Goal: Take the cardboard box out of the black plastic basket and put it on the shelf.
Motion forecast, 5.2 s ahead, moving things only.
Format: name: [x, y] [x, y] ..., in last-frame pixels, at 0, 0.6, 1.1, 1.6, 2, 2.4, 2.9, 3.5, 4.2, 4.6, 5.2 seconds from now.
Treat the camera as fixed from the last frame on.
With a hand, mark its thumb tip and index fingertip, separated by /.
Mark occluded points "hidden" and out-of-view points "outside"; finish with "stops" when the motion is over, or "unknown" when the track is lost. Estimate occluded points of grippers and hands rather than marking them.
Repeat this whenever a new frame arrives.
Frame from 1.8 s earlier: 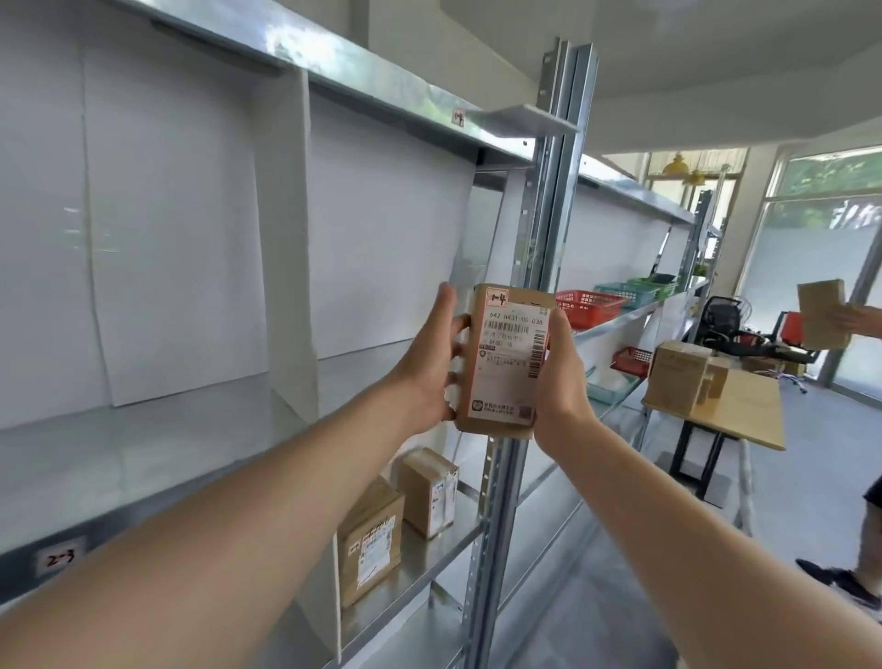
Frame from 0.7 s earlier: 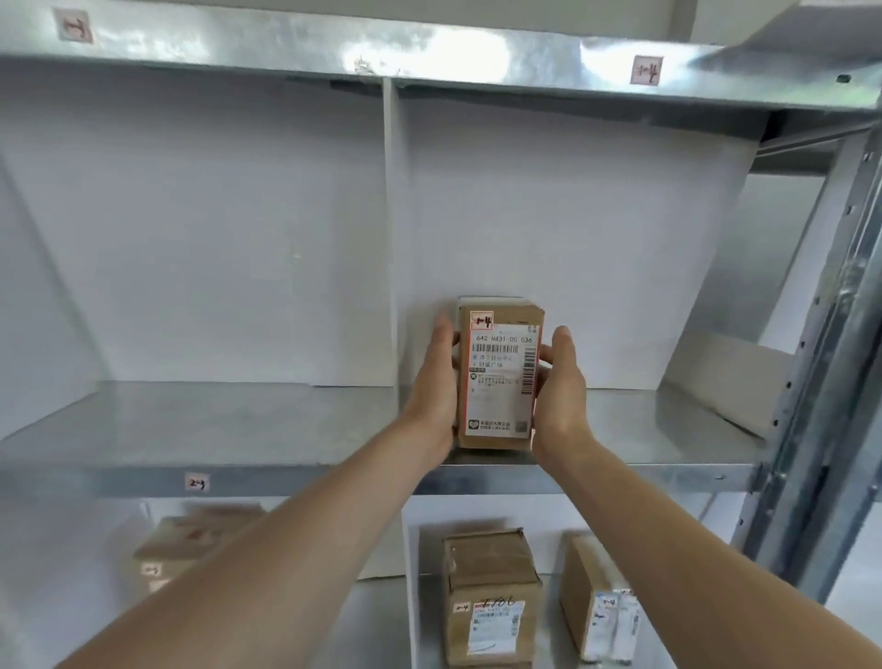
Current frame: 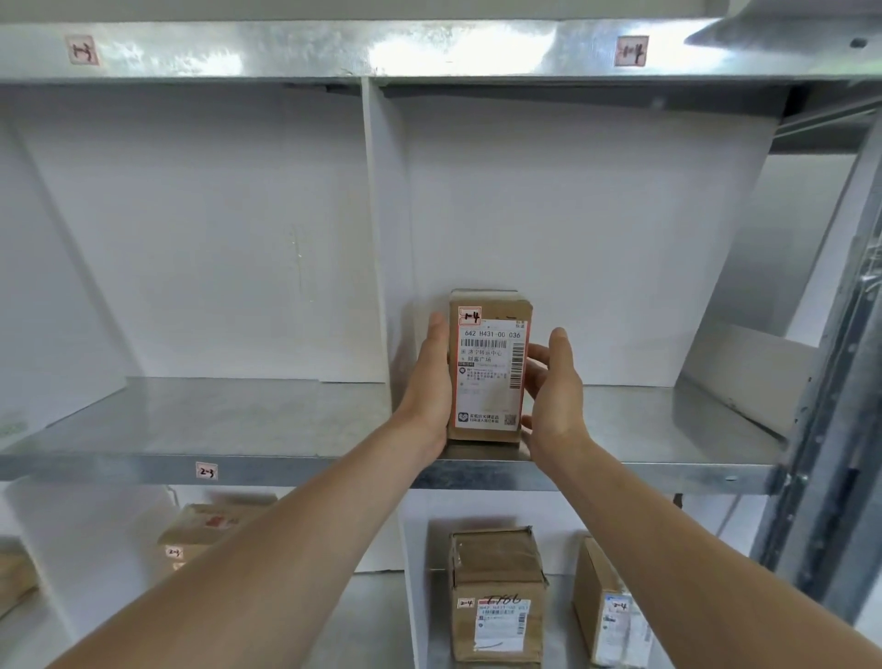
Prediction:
left hand: [440, 316]/[495, 337] [440, 335]/[471, 340] [420, 355]/[456, 354] [383, 406]/[428, 398] [353, 422]/[397, 417] [328, 441]/[376, 435] [176, 519]/[250, 493] outside unknown
right hand: [556, 332]/[513, 347] [570, 346]/[530, 355] [590, 370]/[549, 376] [574, 436]/[534, 434] [526, 447]/[489, 441] [481, 447]/[432, 450] [367, 480]/[316, 488] outside outside outside outside

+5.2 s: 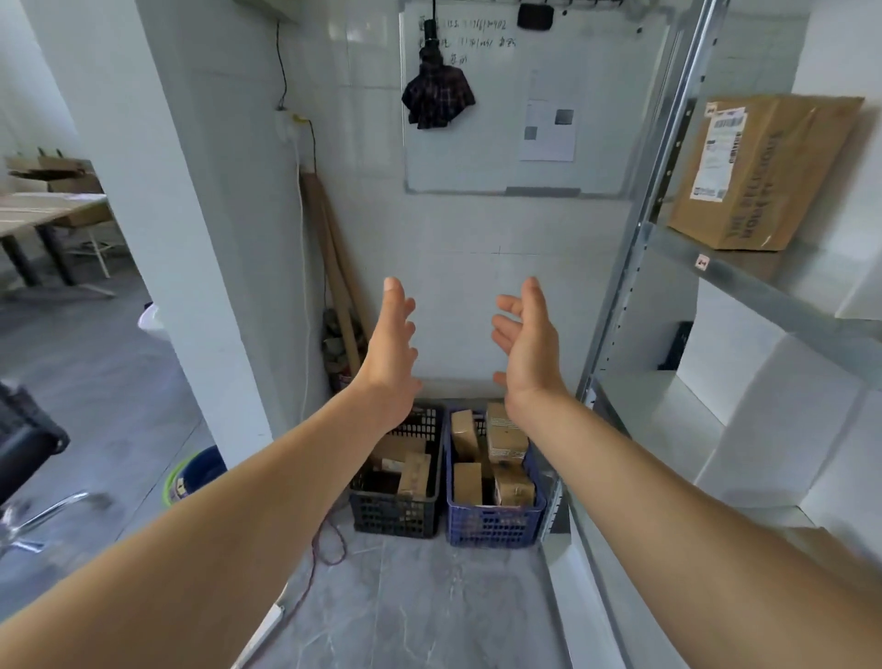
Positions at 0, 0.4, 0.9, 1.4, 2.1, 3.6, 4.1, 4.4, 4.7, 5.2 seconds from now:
long taped cardboard box with 2-2 sticker: [413, 476] [413, 476] [413, 476] [413, 476] [413, 476] [415, 471] [411, 433] [419, 429] [418, 439] [413, 439]
left hand: [393, 278]/[413, 296] [373, 237]/[390, 258] [381, 223]/[391, 242] [389, 256]/[393, 275] [393, 308]/[399, 328] [401, 437]/[410, 451] [392, 409]/[406, 419] [395, 399]/[409, 413] [406, 413]/[411, 419] [400, 415]/[406, 425]
right hand: [526, 284]/[494, 294] [467, 237]/[449, 250] [450, 225]/[435, 236] [444, 258]/[432, 269] [434, 313]/[430, 328] [427, 439]/[419, 452] [430, 412]/[417, 428] [436, 408]/[428, 422] [432, 415]/[424, 427] [421, 423]/[417, 424]

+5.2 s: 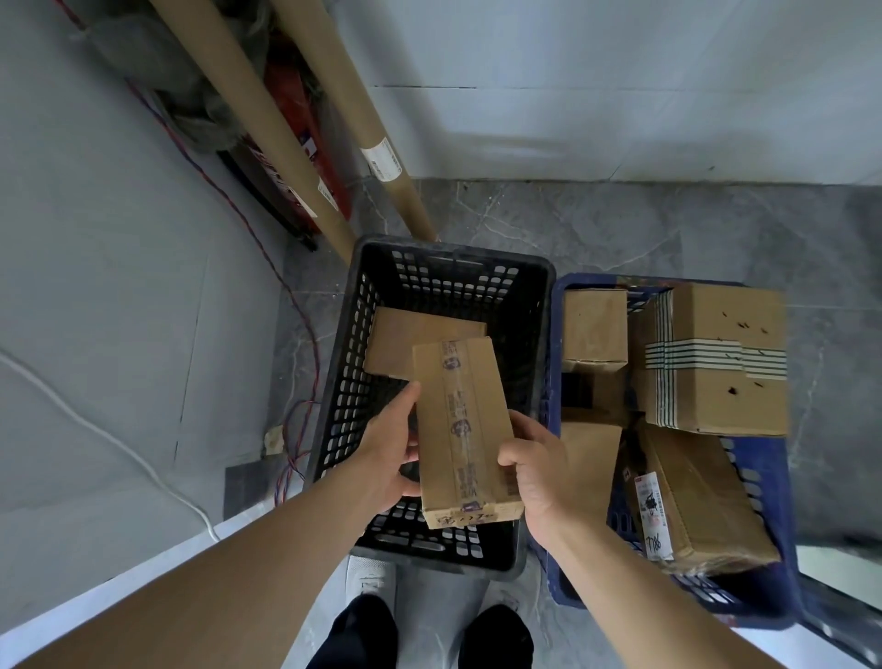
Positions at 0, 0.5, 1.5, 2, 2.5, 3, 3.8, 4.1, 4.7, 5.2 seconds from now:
long taped cardboard box with 2-2 sticker: [464, 432] [476, 440] [469, 426] [465, 431] [458, 473] [453, 397] [491, 351] [499, 303] hidden hidden
left hand: [422, 384]/[442, 408] [426, 376]/[437, 408] [449, 436]/[439, 372] [436, 401]/[453, 389] [425, 376]/[393, 341] [378, 369]/[356, 362] [456, 365]/[449, 357] [439, 267]/[466, 305] unknown
right hand: [499, 459]/[480, 417] [544, 381]/[499, 411] [511, 417]/[484, 433] [494, 415]/[481, 428] [475, 428]/[463, 458] [540, 375]/[509, 383] [573, 282]/[547, 303] [586, 236]/[543, 257] unknown

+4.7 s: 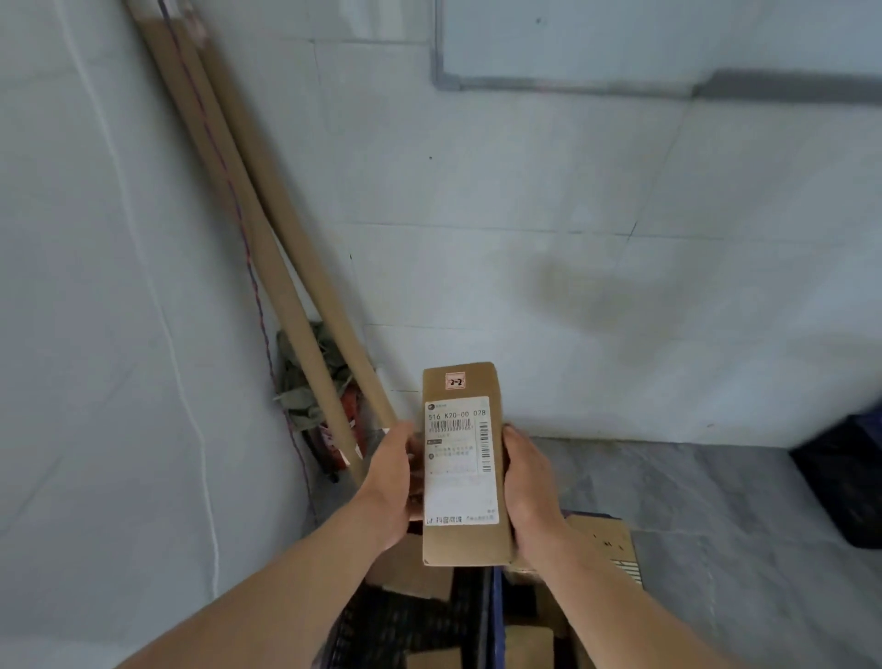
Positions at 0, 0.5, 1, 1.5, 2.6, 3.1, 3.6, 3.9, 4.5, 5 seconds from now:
long taped cardboard box with 2-2 sticker: [463, 463] [550, 452] outside hidden hidden hidden hidden hidden hidden hidden
left hand: [422, 433]/[418, 460] [477, 378]/[487, 430] [879, 403]/outside unknown
right hand: [502, 431]/[472, 445] [624, 407]/[573, 448] outside unknown

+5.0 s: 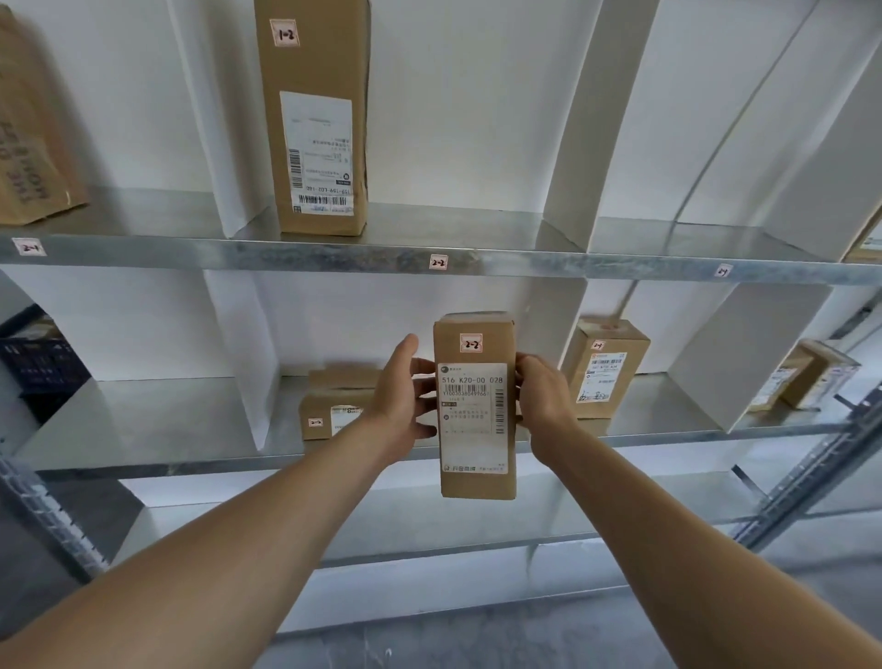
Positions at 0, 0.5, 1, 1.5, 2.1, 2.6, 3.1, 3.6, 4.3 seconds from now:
long taped cardboard box with 2-2 sticker: [475, 406] [463, 378] [465, 362] [463, 351] [465, 360] stops
left hand: [415, 338]/[445, 374] [417, 326]/[442, 358] [423, 320]/[444, 349] [423, 319]/[442, 346] [428, 323]/[447, 349] [427, 321]/[445, 350] [427, 319]/[436, 344] stops
right hand: [522, 371]/[496, 377] [508, 359]/[479, 363] [504, 359]/[478, 341] [496, 356]/[477, 336] [499, 363]/[482, 344] [501, 361]/[485, 342] [505, 354]/[498, 335] [505, 356]/[500, 336] [500, 359]/[489, 339]

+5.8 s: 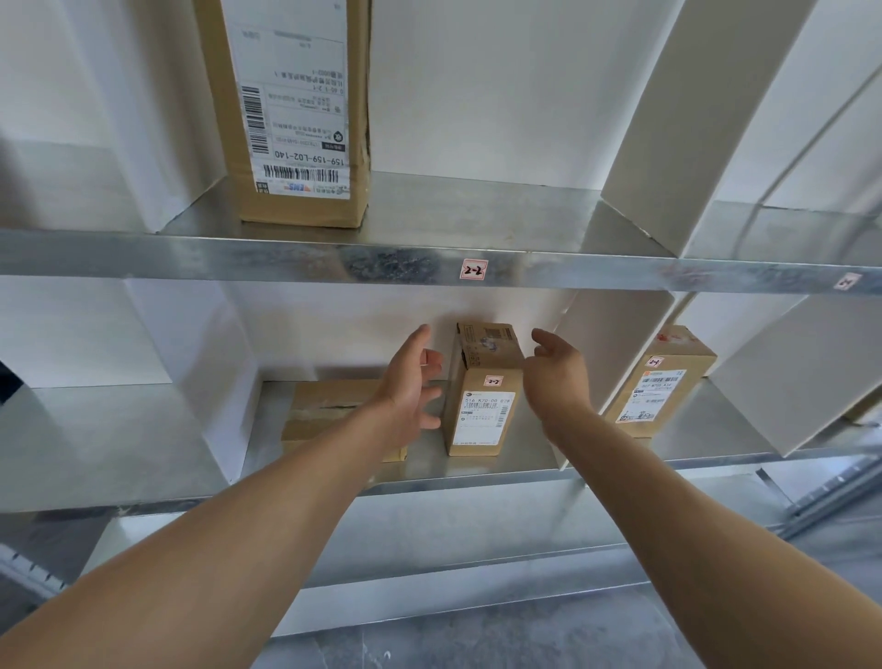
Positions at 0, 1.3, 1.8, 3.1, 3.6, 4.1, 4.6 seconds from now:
left hand: [428, 330]/[446, 363] outside/[16, 614] outside unknown
right hand: [535, 366]/[538, 329] [186, 507]/[148, 499] outside outside outside outside outside

